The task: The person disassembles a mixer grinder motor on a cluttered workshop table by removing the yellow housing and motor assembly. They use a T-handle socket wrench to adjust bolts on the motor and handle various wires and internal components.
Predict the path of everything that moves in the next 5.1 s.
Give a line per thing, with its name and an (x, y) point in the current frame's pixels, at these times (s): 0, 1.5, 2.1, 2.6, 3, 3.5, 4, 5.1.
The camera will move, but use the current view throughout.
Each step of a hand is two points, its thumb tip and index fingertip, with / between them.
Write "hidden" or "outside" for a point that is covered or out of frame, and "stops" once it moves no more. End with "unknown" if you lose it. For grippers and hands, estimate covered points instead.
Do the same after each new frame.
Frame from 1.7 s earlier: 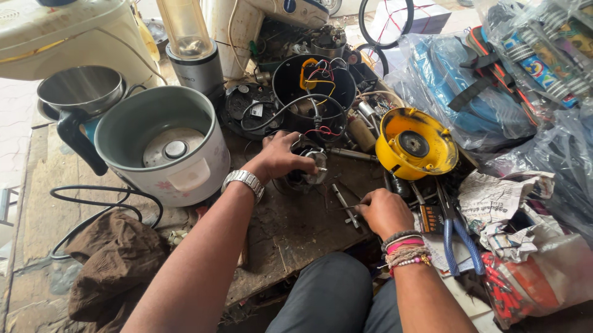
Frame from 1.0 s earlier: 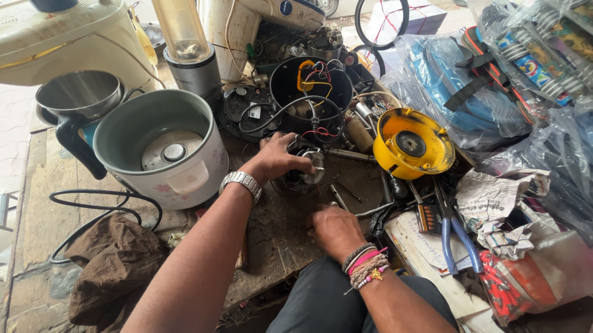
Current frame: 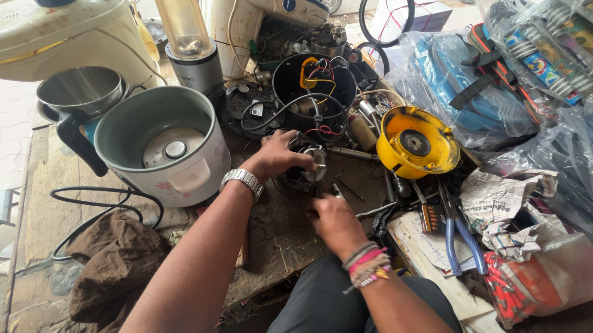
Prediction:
long thin motor bolt: (350, 189) (350, 189) (349, 187) (367, 191) stops
right hand: (316, 213)/(314, 210) (330, 213)/(335, 214) (347, 202)/(352, 199) (378, 182)/(377, 178) (384, 182)/(379, 176) (387, 179)/(382, 176) (379, 180)/(378, 177) (377, 185)/(374, 174)

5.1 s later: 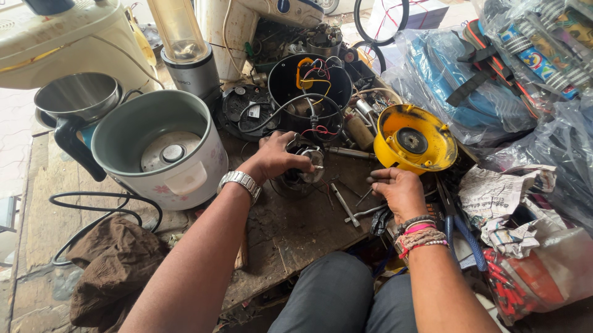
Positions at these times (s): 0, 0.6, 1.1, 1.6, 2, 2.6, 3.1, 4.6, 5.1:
T-handle socket wrench: (346, 205) (346, 205) (346, 205) (346, 205) (346, 205) (346, 205) (346, 205) (346, 205) (360, 191)
long thin motor bolt: (365, 195) (357, 193) (347, 191) (347, 190) hidden hidden hidden hidden hidden
long thin motor bolt: (330, 198) (330, 198) (330, 198) (330, 198) (342, 196) (349, 192) (341, 197) (357, 184) hidden
right hand: (374, 185)/(372, 174) (368, 184)/(373, 168) (349, 176)/(352, 169) (353, 180)/(348, 173) (348, 182)/(347, 177) (360, 184)/(352, 177) (342, 189)/(342, 182) (355, 190)/(362, 181) (359, 192)/(363, 179)

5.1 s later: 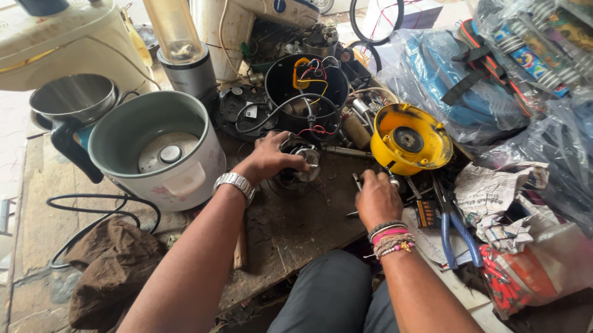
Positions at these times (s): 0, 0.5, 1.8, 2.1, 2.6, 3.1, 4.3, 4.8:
mixer grinder motor assembly: (297, 167) (301, 171) (311, 177) stops
T-handle socket wrench: (359, 188) (378, 199) stops
left hand: (305, 169)/(288, 135) (306, 161)/(304, 145) (314, 204)/(299, 157) stops
right hand: (358, 191)/(362, 178) (298, 188)/(316, 148) (301, 192)/(321, 157) (302, 191)/(321, 158) (301, 189)/(323, 159) (303, 188)/(322, 158) (298, 181)/(319, 154) (299, 190)/(322, 154)

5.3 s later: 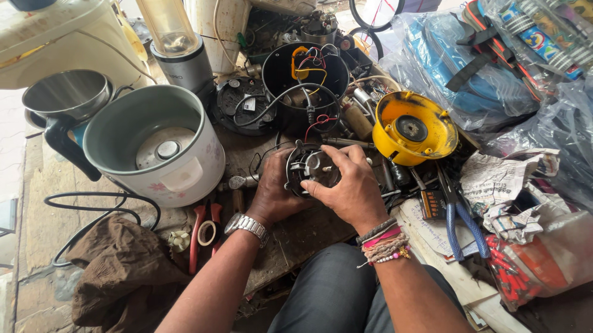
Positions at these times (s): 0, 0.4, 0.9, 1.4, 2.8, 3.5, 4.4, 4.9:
right hand: (305, 186)/(324, 147) (306, 183)/(327, 148) (306, 183)/(327, 149) (305, 184)/(323, 145) (304, 189)/(323, 145) (303, 184)/(323, 147) (305, 190)/(326, 140) (363, 157)/(361, 149)

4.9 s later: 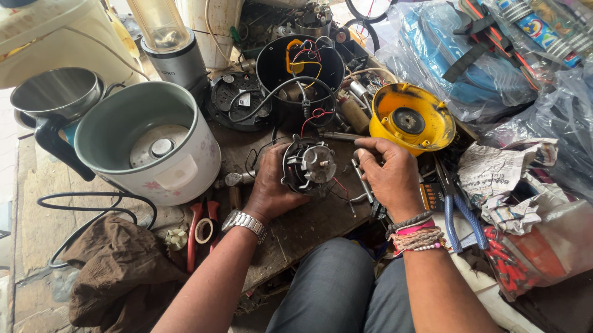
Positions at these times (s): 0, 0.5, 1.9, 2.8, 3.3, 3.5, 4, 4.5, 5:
left hand: (309, 195)/(291, 144) (312, 192)/(292, 146) (311, 190)/(293, 146) (313, 193)/(292, 147) (313, 192)/(293, 146) (313, 194)/(293, 147) (289, 177)/(293, 145) (308, 174)/(300, 146) (306, 171)/(301, 145)
right hand: (359, 151)/(356, 143) (292, 180)/(321, 140) (295, 169)/(318, 142) (299, 185)/(315, 143) (296, 178)/(318, 141) (295, 179)/(318, 141) (302, 180)/(326, 142) (311, 186)/(331, 141) (319, 184)/(330, 144)

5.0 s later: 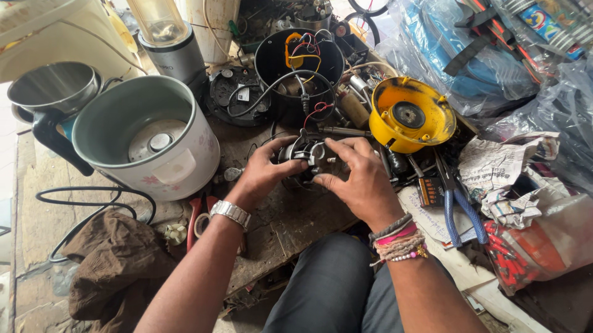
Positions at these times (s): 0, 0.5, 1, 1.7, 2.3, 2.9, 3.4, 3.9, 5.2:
yellow plastic housing: (412, 114) (412, 114) (412, 114) (412, 114) (409, 111) (397, 109) (387, 88) stops
right hand: (317, 180)/(328, 139) (309, 184)/(314, 143) (356, 151)/(359, 146) (347, 154)/(360, 161) (377, 133)/(394, 137) (399, 134)/(419, 127) (412, 135)/(416, 121) (432, 120)/(430, 120) (380, 147)/(374, 134)

